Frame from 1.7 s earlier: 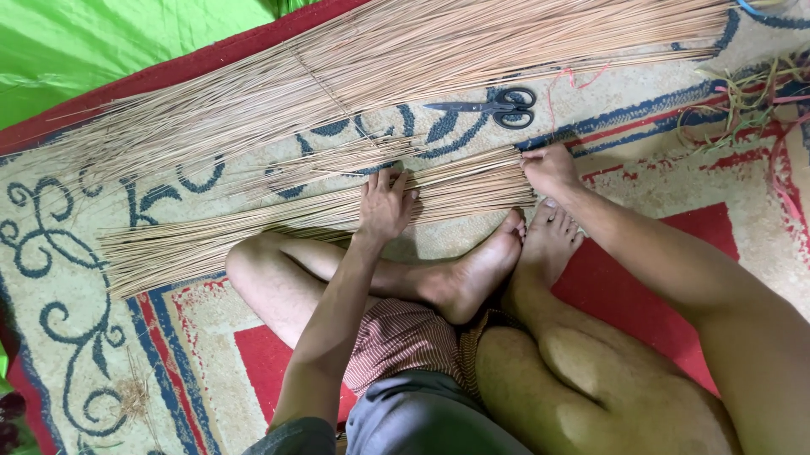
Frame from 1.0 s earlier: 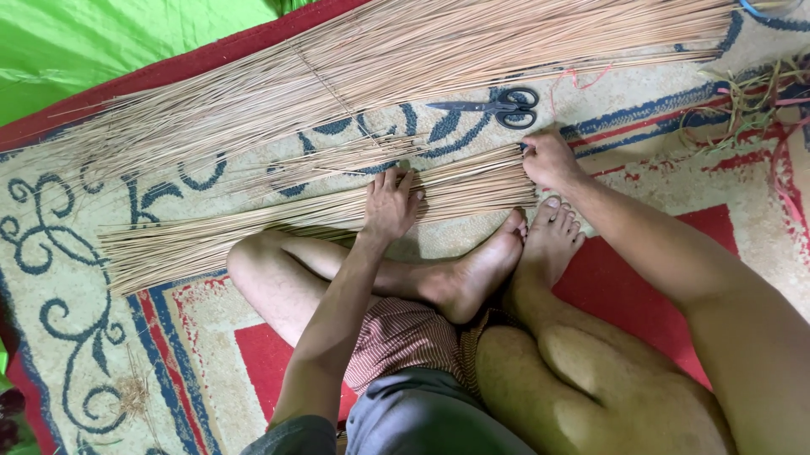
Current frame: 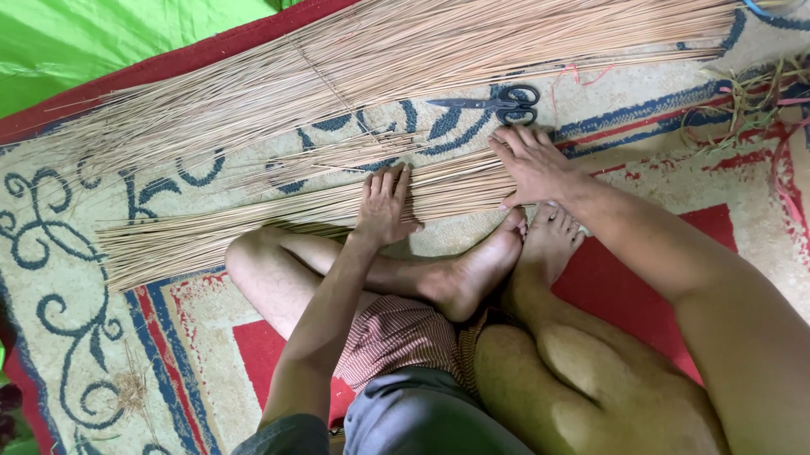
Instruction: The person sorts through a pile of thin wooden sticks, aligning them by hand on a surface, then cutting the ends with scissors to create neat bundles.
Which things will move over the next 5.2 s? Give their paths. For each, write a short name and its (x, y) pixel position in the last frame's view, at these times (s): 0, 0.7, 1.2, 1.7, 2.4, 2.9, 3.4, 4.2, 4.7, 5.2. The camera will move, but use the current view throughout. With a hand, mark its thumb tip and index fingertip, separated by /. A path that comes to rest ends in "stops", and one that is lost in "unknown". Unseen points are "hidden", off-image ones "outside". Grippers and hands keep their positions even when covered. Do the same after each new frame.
small bunch of thin wooden sticks: hidden hidden hidden (266, 241) (320, 333) (314, 320) (315, 275) (328, 302) (317, 321) (338, 330)
left hand: (419, 230)/(406, 168) (417, 220)/(407, 172) (429, 214)/(412, 167) (428, 165)/(433, 170) (432, 183)/(441, 200) (419, 196)/(422, 200) (407, 179)/(409, 169) (421, 204)/(430, 202) (439, 200)/(446, 204) (452, 194)/(459, 197)
right hand: (505, 206)/(492, 139) (494, 175)/(498, 168) (495, 165)/(500, 162) (520, 128)/(514, 108) (441, 172)/(447, 145) (473, 181)/(476, 179) (476, 171)/(475, 171) (484, 153)/(483, 136) (470, 180)/(477, 158) (471, 176)/(480, 151)

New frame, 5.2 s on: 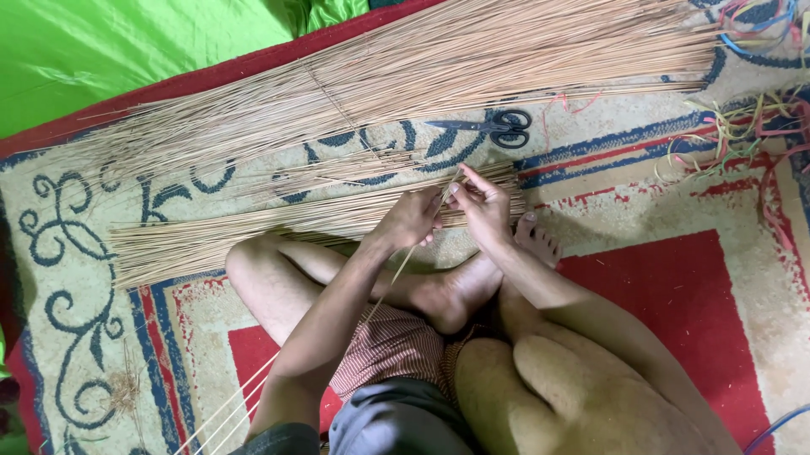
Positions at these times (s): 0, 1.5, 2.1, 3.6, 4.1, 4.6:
small bunch of thin wooden sticks: (316, 329) (272, 266) (261, 289) (289, 238) (273, 276) (318, 318)
left hand: (436, 202)/(444, 206) (446, 236)/(442, 241) (433, 237)/(428, 242) (417, 190)/(410, 194) (417, 204)/(420, 206) (420, 218)/(423, 231)
right hand: (456, 186)/(465, 163) (503, 141)/(446, 156) (462, 223)/(451, 209) (488, 198)/(483, 199) (484, 196)/(477, 185) (455, 188)/(466, 169)

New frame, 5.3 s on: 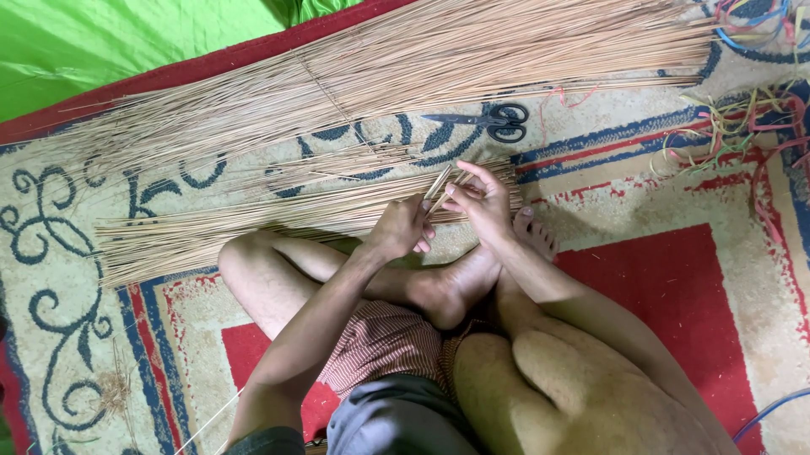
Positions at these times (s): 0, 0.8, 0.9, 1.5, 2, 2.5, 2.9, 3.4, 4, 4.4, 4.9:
small bunch of thin wooden sticks: (316, 316) (343, 319) (343, 319) (343, 321) (343, 322) (343, 325) (328, 317) (275, 269) (258, 253) (249, 263) (249, 265)
left hand: (425, 203)/(430, 221) (423, 198)/(438, 207) (423, 199)/(436, 202) (429, 201)/(426, 199) (427, 199)/(434, 208) (433, 204)/(436, 225) (436, 206)/(432, 221) (445, 240)/(433, 236) (432, 237)/(425, 239) (428, 224)/(423, 229) (417, 225)/(413, 232)
right hand: (450, 187)/(462, 162) (448, 188)/(459, 164) (447, 188)/(459, 164) (446, 190)/(458, 166) (448, 188)/(461, 165) (449, 187)/(463, 160) (449, 185)/(460, 159) (504, 132)/(448, 147) (456, 239)/(448, 216) (459, 215)/(457, 212) (449, 223)/(460, 220)

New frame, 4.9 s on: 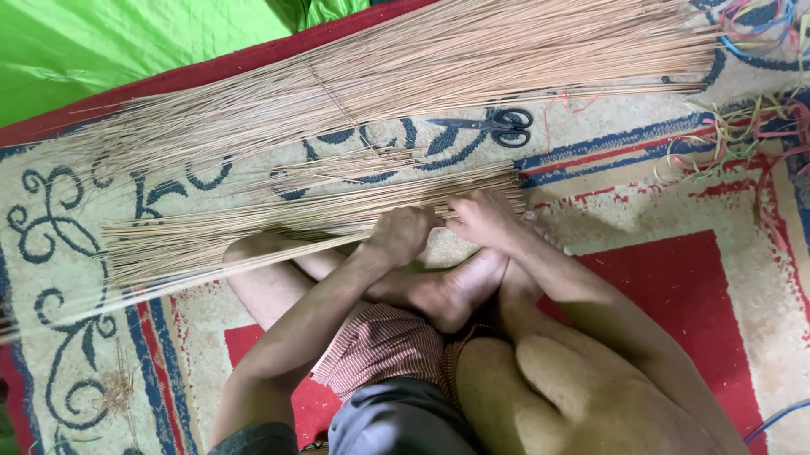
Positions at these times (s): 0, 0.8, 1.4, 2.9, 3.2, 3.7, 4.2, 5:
small bunch of thin wooden sticks: (253, 263) (259, 270) (273, 247) (249, 275) (255, 269) (241, 273) stops
left hand: (421, 226)/(417, 233) (423, 221)/(418, 224) (442, 233)/(433, 237) (411, 220)/(405, 220) (407, 201)/(400, 205) stops
right hand: (452, 225)/(463, 221) (494, 145)/(475, 155) (473, 154)/(428, 186) (486, 190)/(485, 188) (475, 195)/(471, 190) (478, 196)/(471, 192) (482, 197)/(475, 191) (478, 185)/(474, 176)

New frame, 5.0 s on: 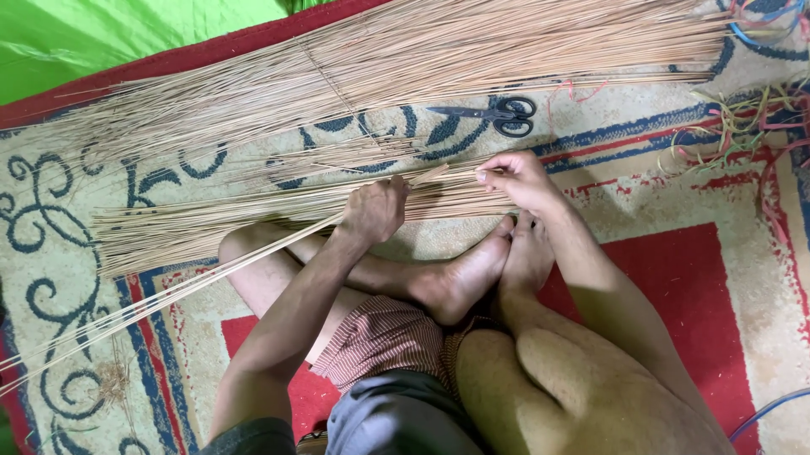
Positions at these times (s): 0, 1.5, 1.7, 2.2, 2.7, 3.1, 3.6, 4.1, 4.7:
small bunch of thin wooden sticks: (240, 263) (297, 294) (297, 294) (304, 307) (265, 266) (265, 248) (259, 254) (247, 223) (245, 223)
left hand: (406, 192)/(395, 198) (438, 189)/(432, 201) (440, 188)/(434, 203) (441, 192)/(437, 211) (456, 223)/(439, 232) (452, 233)/(434, 239) (448, 224)/(430, 233) (434, 241)/(422, 241) (422, 226)/(418, 231)
right hand: (481, 179)/(477, 170) (467, 168)/(484, 143) (464, 171)/(478, 146) (469, 165)/(478, 145) (516, 135)/(467, 146) (515, 128)/(464, 143) (525, 128)/(471, 141) (465, 244)/(462, 233) (457, 227)/(466, 223)

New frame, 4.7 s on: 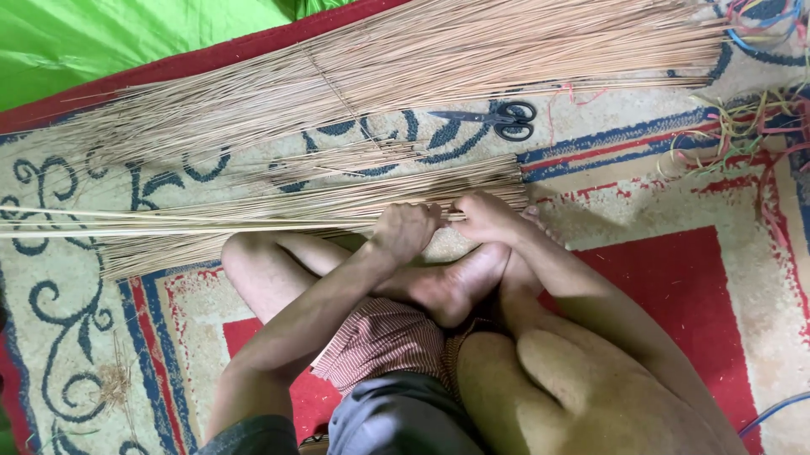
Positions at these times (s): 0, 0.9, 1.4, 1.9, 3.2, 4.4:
small bunch of thin wooden sticks: (247, 224) (253, 256) (255, 253) (268, 246) (253, 252) (254, 252)
left hand: (422, 226)/(418, 232) (436, 228)/(424, 228) (425, 216)/(413, 223) (444, 222)/(429, 229) (430, 214)/(417, 221) (422, 218)/(412, 222)
right hand: (456, 227)/(466, 223) (459, 224)/(469, 224) (477, 169)/(464, 163) (526, 131)/(474, 149) (483, 191)/(487, 187) (483, 201)/(485, 196)

